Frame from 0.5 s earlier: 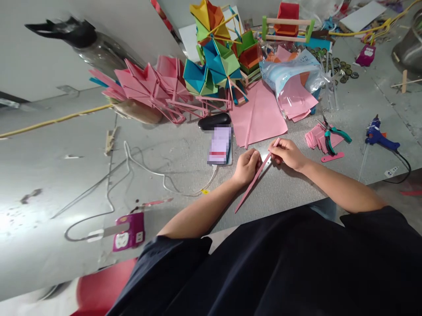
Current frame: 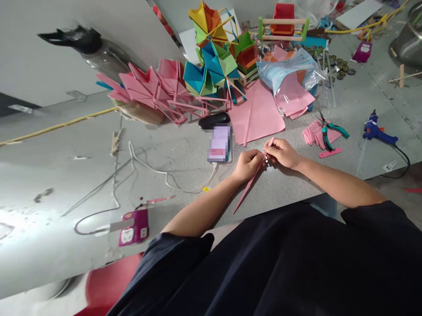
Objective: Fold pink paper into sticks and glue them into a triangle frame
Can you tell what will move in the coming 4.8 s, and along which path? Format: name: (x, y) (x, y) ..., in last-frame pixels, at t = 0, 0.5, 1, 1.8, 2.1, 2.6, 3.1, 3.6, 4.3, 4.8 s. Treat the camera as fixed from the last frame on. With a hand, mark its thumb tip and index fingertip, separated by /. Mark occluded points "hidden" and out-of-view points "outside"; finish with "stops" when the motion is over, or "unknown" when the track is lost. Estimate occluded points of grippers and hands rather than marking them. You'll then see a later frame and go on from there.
folded pink paper stick: (254, 176) (255, 154) (264, 145) (260, 151) (261, 153) (262, 154) (262, 164) (264, 168) (264, 152) (255, 158)
left hand: (267, 154)/(263, 163) (262, 157)/(255, 154) (252, 152)/(249, 152) (243, 151)/(245, 152) (239, 151)/(246, 156) (242, 154)/(250, 161) (243, 162)/(250, 173) (250, 165)/(256, 176) (261, 160)/(266, 151) (252, 159)/(246, 145)
right hand: (259, 148)/(266, 152) (280, 125)/(283, 131) (276, 143)/(275, 141) (270, 152)/(268, 149) (269, 155)/(266, 152) (269, 156)/(270, 154) (269, 165)/(269, 164) (275, 157)/(272, 169) (269, 156)/(275, 164) (264, 164)/(269, 170)

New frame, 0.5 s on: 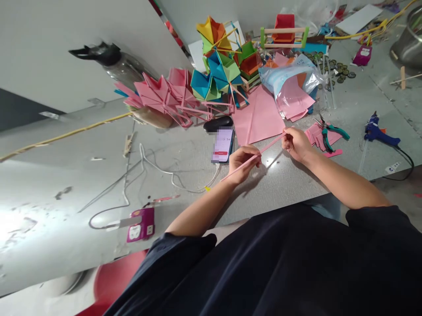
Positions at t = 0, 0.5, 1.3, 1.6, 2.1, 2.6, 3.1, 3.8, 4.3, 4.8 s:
folded pink paper stick: (256, 155) (263, 146) (260, 152) (260, 154) (261, 155) (261, 164) (263, 168) (264, 153) (255, 159) (256, 164)
left hand: (261, 158)/(256, 155) (252, 152)/(250, 153) (243, 152)/(246, 153) (239, 152)/(247, 157) (242, 154)/(250, 162) (243, 162)/(250, 173) (250, 165)/(256, 176) (261, 160)/(266, 152) (252, 160)/(246, 146) (248, 163)/(252, 155)
right hand: (280, 128)/(283, 133) (275, 144)/(275, 142) (269, 152)/(267, 150) (268, 156)/(265, 153) (268, 156)/(269, 155) (268, 165)/(268, 164) (273, 158)/(271, 169) (268, 157)/(274, 165) (264, 165)/(269, 170) (265, 170)/(269, 174)

